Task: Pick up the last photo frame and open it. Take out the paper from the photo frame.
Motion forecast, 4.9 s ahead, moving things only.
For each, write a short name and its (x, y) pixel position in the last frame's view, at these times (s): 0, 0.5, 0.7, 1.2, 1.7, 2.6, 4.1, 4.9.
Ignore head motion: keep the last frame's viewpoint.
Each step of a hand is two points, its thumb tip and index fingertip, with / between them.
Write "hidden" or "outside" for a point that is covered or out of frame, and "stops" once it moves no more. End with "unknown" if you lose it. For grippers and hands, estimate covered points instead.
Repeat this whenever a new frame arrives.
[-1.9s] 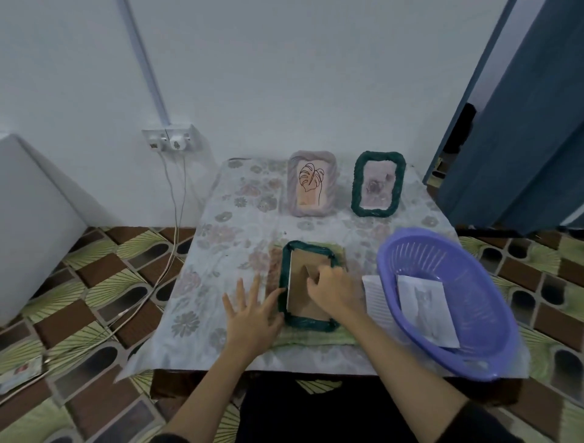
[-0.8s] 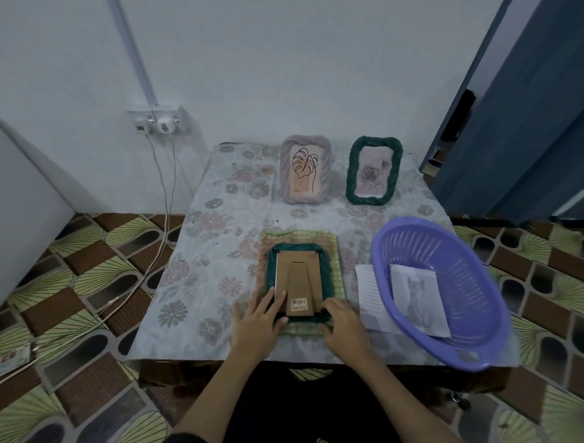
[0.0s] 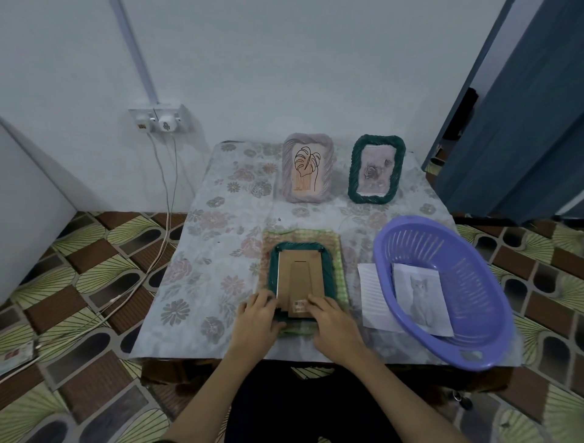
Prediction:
brown cardboard frame backing: (300, 282) (300, 283) (300, 282) (301, 283) (301, 284) (298, 286) (308, 264) (298, 291)
left hand: (286, 317)/(279, 298) (279, 340)/(281, 319) (285, 330)/(279, 317) (295, 293)/(293, 259) (298, 292)/(294, 258) (294, 294)/(278, 258) (283, 249)/(288, 247) (254, 270)/(293, 264)
right hand: (319, 325)/(304, 299) (314, 320)/(303, 298) (315, 321)/(303, 301) (313, 262)/(315, 252) (320, 278)/(334, 266) (283, 265)/(288, 268) (331, 253)/(329, 256) (441, 212)/(440, 243)

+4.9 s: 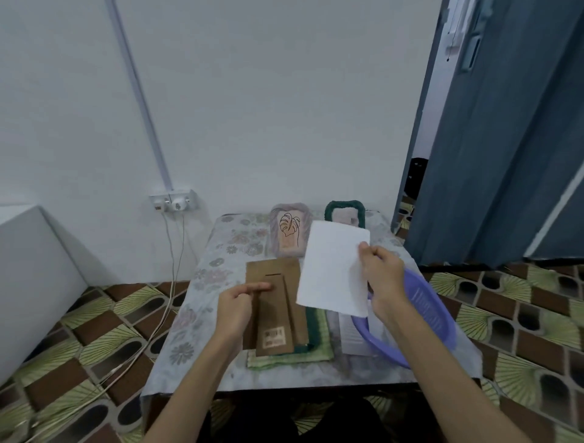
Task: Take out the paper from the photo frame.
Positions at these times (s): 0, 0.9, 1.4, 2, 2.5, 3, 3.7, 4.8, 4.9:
brown cardboard frame backing: (276, 305) (297, 329) (312, 327) (297, 323) (299, 321) (284, 322) (261, 316) (222, 322) (222, 322)
white paper insert: (334, 268) (321, 323) (329, 319) (353, 338) (355, 328) stops
clear plastic frame pane: hidden hidden hidden hidden hidden hidden hidden (221, 319) (234, 317)
left hand: (245, 294)/(270, 284) (305, 310)/(305, 314) (315, 305)/(314, 310) (291, 313)/(292, 309) (293, 312)/(295, 307) (278, 312)/(280, 306) (235, 322)/(237, 310) (195, 320)/(194, 311) (215, 316)/(214, 308)
right hand: (362, 242)/(362, 261) (380, 325)/(393, 336) (345, 316)/(353, 322) (360, 362)/(358, 336) (348, 307)/(351, 306) (353, 315)/(366, 324) (281, 309)/(278, 315) (245, 305)/(243, 319) (249, 312)/(249, 321)

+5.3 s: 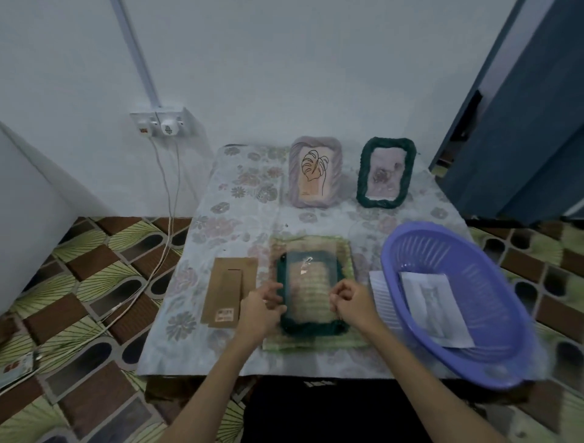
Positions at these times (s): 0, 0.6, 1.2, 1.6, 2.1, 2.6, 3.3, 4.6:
clear plastic frame pane: (309, 279) (314, 286) (314, 287) (316, 286) (312, 288) (312, 292) (313, 291) (316, 293)
left hand: (282, 305)/(280, 286) (289, 316)/(292, 311) (290, 336)/(291, 334) (290, 331)/(290, 321) (289, 333)/(289, 332) (289, 334)/(290, 331) (288, 336)/(291, 331) (321, 296)/(323, 293)
right hand: (334, 297)/(333, 300) (338, 302)/(335, 305) (337, 302)/(335, 305) (338, 303)/(335, 305) (334, 305)/(333, 306) (333, 304)/(336, 291) (337, 304)/(333, 296) (372, 262)/(366, 260)

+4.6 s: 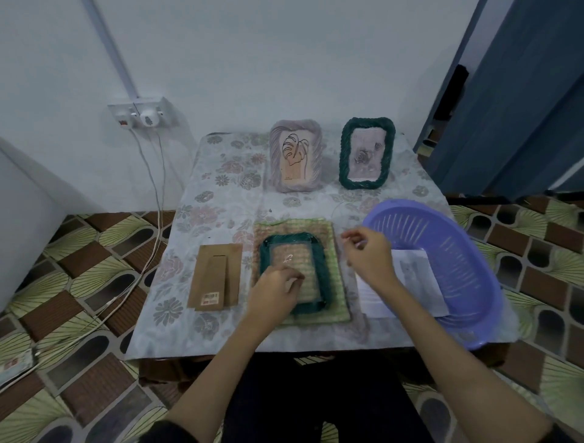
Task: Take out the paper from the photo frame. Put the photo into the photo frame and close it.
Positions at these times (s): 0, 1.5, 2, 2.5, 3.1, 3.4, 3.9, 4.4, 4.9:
cat photo print: (418, 282) (366, 265) (302, 267) (290, 259) (289, 261) (290, 261) (289, 262) (287, 262) (284, 257)
left hand: (300, 274)/(303, 272) (353, 236)/(368, 250) (285, 271)/(283, 261) (276, 276)/(271, 263) (276, 293)/(274, 275) (279, 293)/(277, 278) (279, 293)/(276, 288) (280, 295)/(276, 296) (278, 291)/(276, 284)
right hand: (347, 238)/(342, 237) (357, 256)/(354, 264) (322, 271)/(325, 278) (315, 267)/(317, 271) (311, 290)/(313, 267) (313, 290)/(314, 268) (316, 292)/(315, 273) (316, 291)/(313, 279) (317, 289)/(314, 271)

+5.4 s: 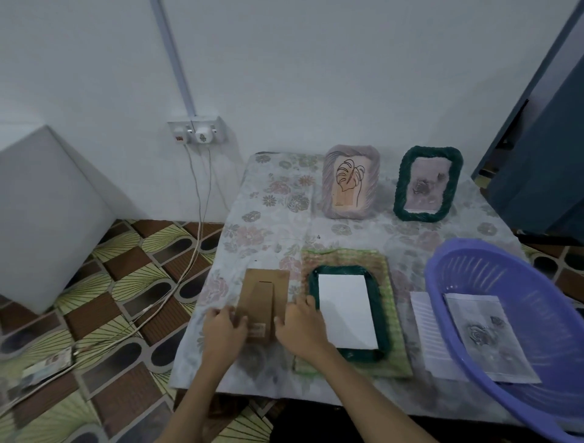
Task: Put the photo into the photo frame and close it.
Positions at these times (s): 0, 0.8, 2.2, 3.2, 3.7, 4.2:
brown cardboard frame backing: (262, 303) (339, 304) (344, 312) stops
left hand: (244, 314)/(236, 310) (320, 318)/(311, 309) (330, 330)/(329, 299) (341, 341)/(329, 297) (328, 328)/(327, 297) (328, 327)/(328, 298)
right hand: (279, 313)/(288, 315) (361, 319)/(361, 311) (371, 368)/(369, 343) (369, 344)/(367, 325) (375, 344)/(377, 343) (377, 344)/(378, 348)

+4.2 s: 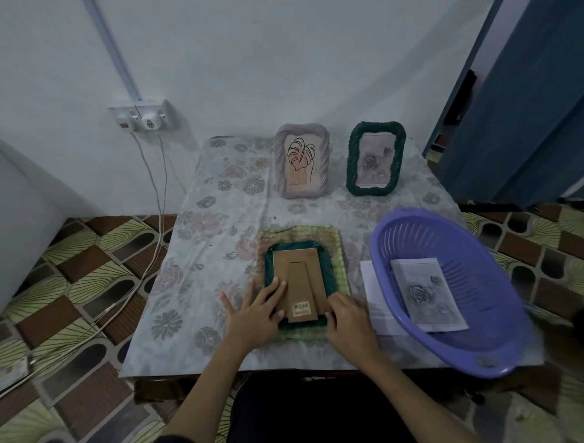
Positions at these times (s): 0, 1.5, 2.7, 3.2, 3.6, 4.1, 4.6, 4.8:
left hand: (283, 304)/(283, 276) (281, 324)/(267, 303) (280, 320)/(274, 318) (279, 328)/(274, 326) (276, 327)/(283, 319) (278, 345)/(273, 332) (276, 338)/(278, 329) (278, 337)/(277, 328)
right hand: (330, 314)/(329, 318) (306, 294)/(299, 286) (304, 301)/(298, 283) (290, 306)/(300, 287) stops

